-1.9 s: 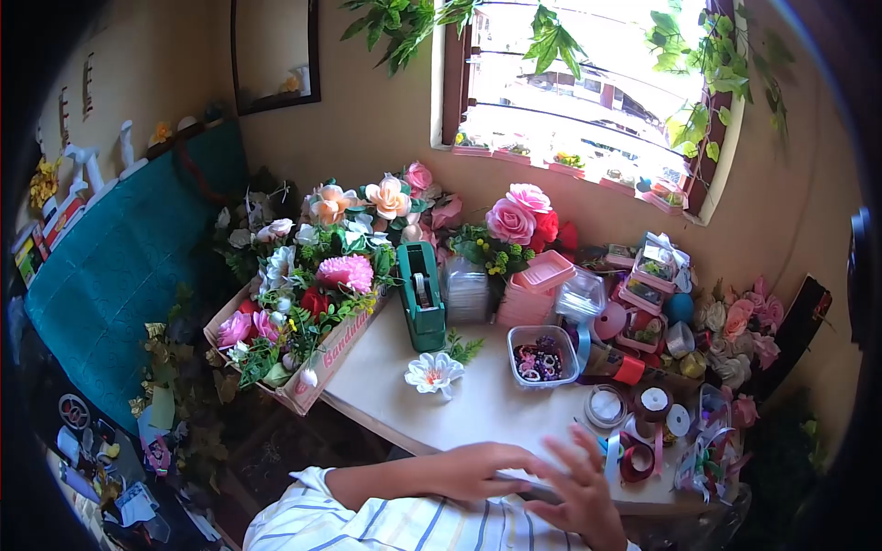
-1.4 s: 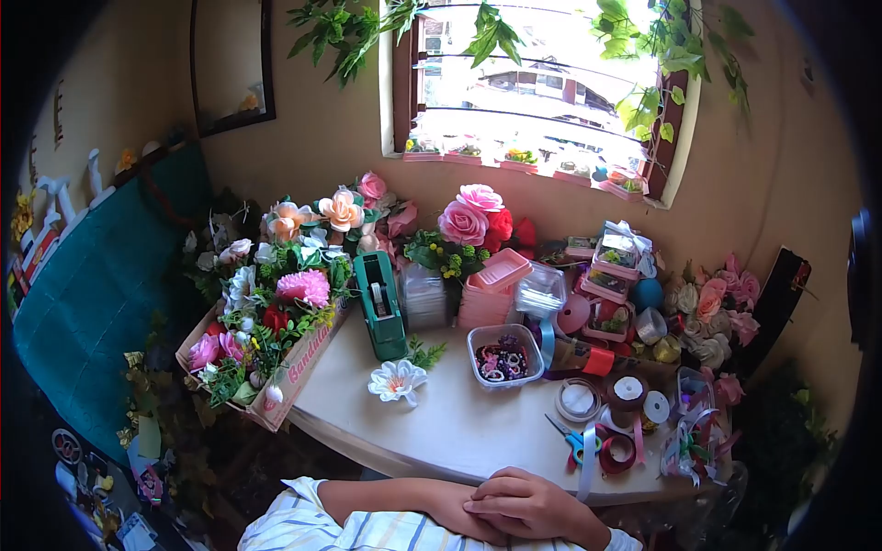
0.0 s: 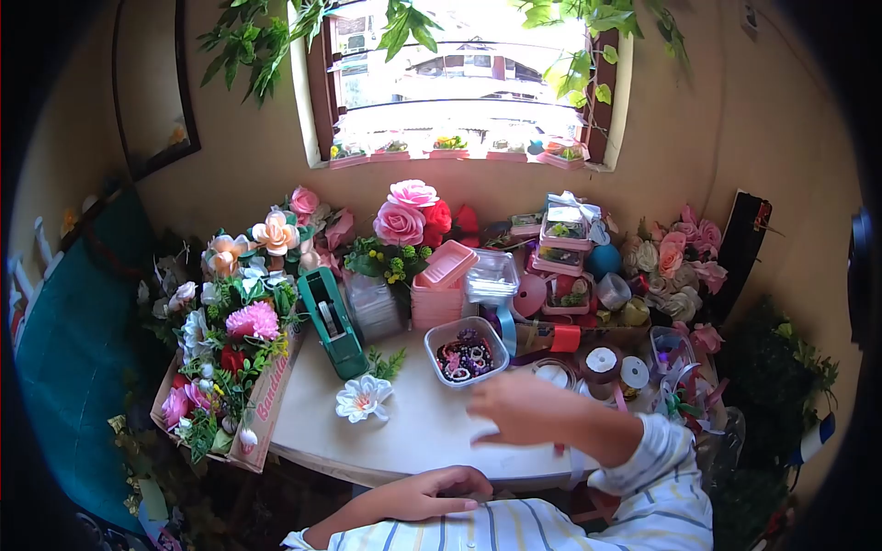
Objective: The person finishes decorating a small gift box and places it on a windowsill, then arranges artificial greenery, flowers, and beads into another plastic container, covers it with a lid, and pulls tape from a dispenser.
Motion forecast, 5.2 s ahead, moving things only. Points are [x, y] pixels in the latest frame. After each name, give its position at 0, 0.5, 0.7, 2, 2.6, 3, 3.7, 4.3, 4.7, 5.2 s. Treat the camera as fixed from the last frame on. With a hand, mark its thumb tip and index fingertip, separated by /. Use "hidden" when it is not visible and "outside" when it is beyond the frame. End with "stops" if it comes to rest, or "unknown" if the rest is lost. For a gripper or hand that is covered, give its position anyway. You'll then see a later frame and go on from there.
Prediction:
small pink plastic tray: [448, 264] [441, 267] [445, 413] [479, 429] stops
green sprig with yellow buds: hidden hidden hidden [176, 423] [176, 423] [176, 423] [162, 429] [155, 405] [287, 392] [495, 412]
small green sprig with white tips: hidden hidden hidden hidden hidden hidden hidden hidden [367, 419] [324, 419]
left hand: [473, 508]/[487, 494] [432, 478]/[443, 464] [435, 467]/[442, 452] [209, 440]/[189, 417] [199, 421]/[195, 414] [169, 383]/[169, 375] [163, 424]/[170, 420] [156, 391]/[161, 391] [267, 393]/[287, 388] [452, 430]/[464, 425]
right hand: [474, 430]/[473, 403] [455, 300]/[448, 290] [459, 444]/[454, 429] [488, 452]/[489, 436] [489, 449]/[490, 437] [489, 449]/[490, 436] [491, 448]/[491, 436] [494, 447]/[494, 435] [489, 453]/[489, 437] [489, 435]/[501, 406]

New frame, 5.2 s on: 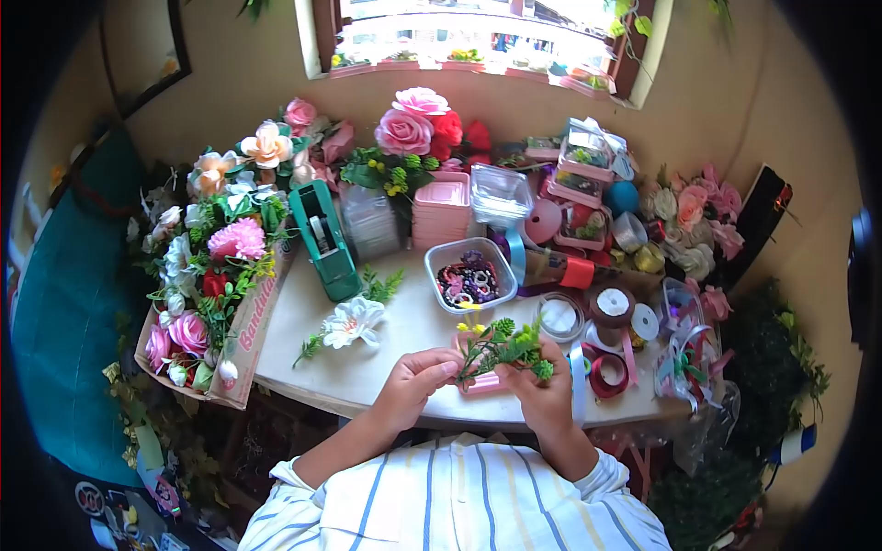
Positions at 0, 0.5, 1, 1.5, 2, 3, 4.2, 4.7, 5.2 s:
left hand: [451, 365]/[465, 360] [464, 380]/[464, 362] [473, 380]/[470, 355] [467, 370]/[470, 352] [468, 371]/[468, 351] [472, 363]/[470, 330] [470, 371]/[469, 360] [476, 376]/[473, 364] [476, 400]/[486, 388]
right hand: [493, 374]/[508, 341] [490, 373]/[512, 326] [488, 373]/[488, 350] [482, 371]/[479, 352] [477, 375]/[476, 354] [494, 366]/[488, 345] [485, 374]/[484, 350] [501, 361]/[502, 346] [504, 361]/[509, 352]

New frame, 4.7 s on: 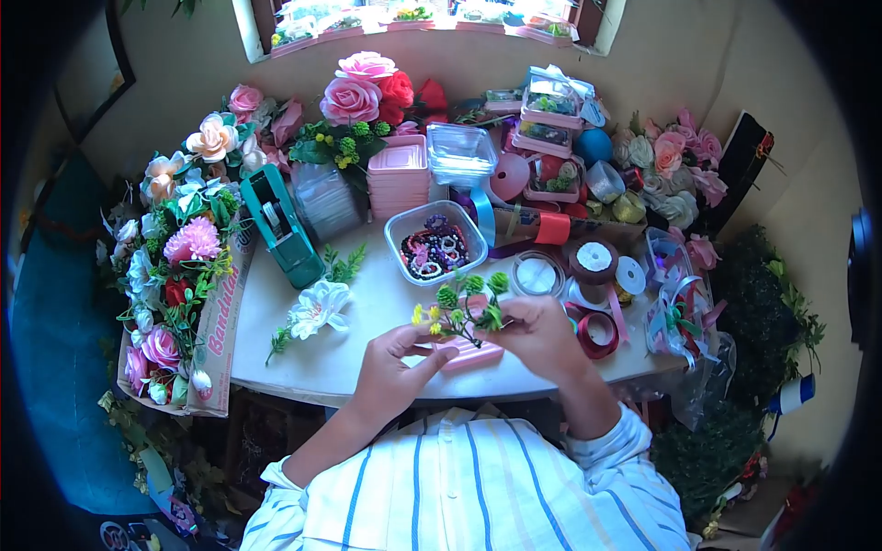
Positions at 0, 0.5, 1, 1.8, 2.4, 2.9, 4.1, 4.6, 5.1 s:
small pink plastic tray: [466, 347] [469, 336] [467, 328] [473, 326] [469, 330] hidden hidden [465, 333] [478, 331]
green sprig with yellow buds: [464, 310] [460, 314] [456, 310] [461, 310] [462, 306] [443, 318] [471, 289] [462, 308] [462, 303]
left hand: [452, 352]/[447, 340] [456, 377]/[465, 364] [469, 374]/[477, 348] [469, 365]/[480, 345] [472, 366]/[484, 339] [475, 364]/[481, 341] [478, 376]/[485, 339] [463, 364]/[479, 339] [453, 363]/[465, 347]
right hand: [477, 333]/[476, 316] [482, 331]/[486, 321] [486, 334]/[487, 329] [506, 356]/[494, 339] [510, 358]/[494, 336] [280, 239]/[293, 232] [309, 264]/[322, 268] [499, 311]/[463, 276] [494, 344]/[472, 330]

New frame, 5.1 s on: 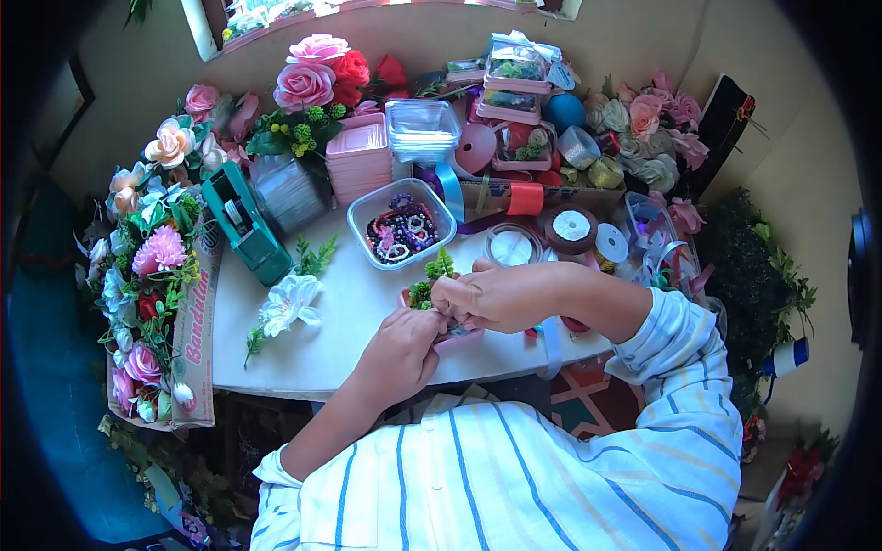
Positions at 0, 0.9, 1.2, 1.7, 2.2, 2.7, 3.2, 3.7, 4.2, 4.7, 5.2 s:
left hand: [429, 348]/[439, 331] [432, 356]/[462, 329] [433, 357]/[455, 332] [437, 352]/[453, 322] [447, 344]/[460, 315] [446, 346]/[459, 319] [447, 344]/[461, 321] [445, 345]/[458, 325] [446, 343]/[452, 329] [427, 349]/[432, 338] [425, 361]/[431, 343]
right hand: [471, 325]/[446, 312] [463, 330]/[442, 313] [472, 322]/[462, 308] [480, 325]/[477, 319] [475, 319]/[477, 312] [479, 323]/[483, 324] [477, 314]/[479, 311] [472, 312]/[473, 304] [480, 323]/[469, 313] [475, 347]/[462, 338] [469, 351]/[459, 339]

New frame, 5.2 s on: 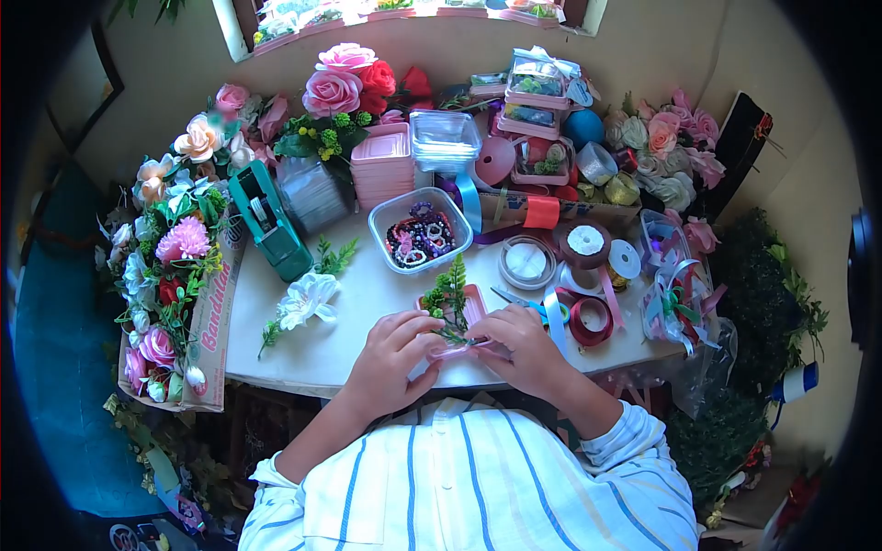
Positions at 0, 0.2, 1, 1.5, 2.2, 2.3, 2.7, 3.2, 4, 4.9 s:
small pink plastic tray: [455, 322] [454, 319] [460, 328] [463, 331] [474, 333] [424, 344] stops
green sprig with yellow buds: [448, 302] [450, 303] [455, 305] [458, 305] [469, 303] [473, 303] [482, 301] [484, 305] [398, 352] [398, 352]
white artificial flower: [307, 300] [307, 300] [307, 300] [307, 300] [307, 300] [307, 300] [307, 300] [307, 300] [307, 300] [303, 280]
left hand: [435, 364]/[441, 346] [437, 367]/[444, 353] [455, 377]/[464, 353] [458, 380]/[469, 354] [459, 372]/[469, 351] [458, 357]/[468, 337] [476, 323]/[479, 275] [477, 329]/[489, 285] [374, 328]/[384, 306] [291, 313]/[288, 302]
right hand: [478, 358]/[469, 344] [478, 361]/[468, 352] [472, 304]/[476, 297] [467, 315]/[475, 300] [487, 311]/[495, 299] [491, 310]/[500, 299] [499, 314]/[504, 306] [499, 321]/[494, 307] [512, 336]/[514, 294] [483, 318]/[435, 270]

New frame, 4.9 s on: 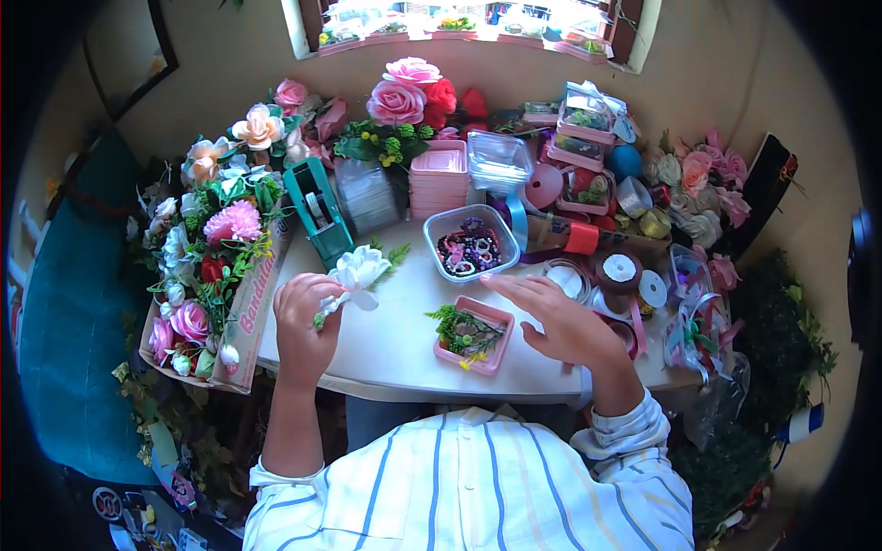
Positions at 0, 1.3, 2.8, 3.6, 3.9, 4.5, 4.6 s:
white artificial flower: [358, 275] [479, 314] [486, 322] [485, 316] [487, 318] hidden hidden
left hand: [342, 305]/[343, 294] [467, 346]/[472, 312] [472, 373]/[487, 334] [470, 366]/[487, 330] [474, 368]/[491, 330] [468, 371]/[478, 341] [470, 371]/[478, 341]
right hand: [524, 330]/[487, 280] [499, 330]/[495, 314] [515, 331]/[510, 310] [514, 340]/[511, 310] [519, 340]/[514, 309] [324, 215]/[340, 213] [323, 219]/[340, 221]

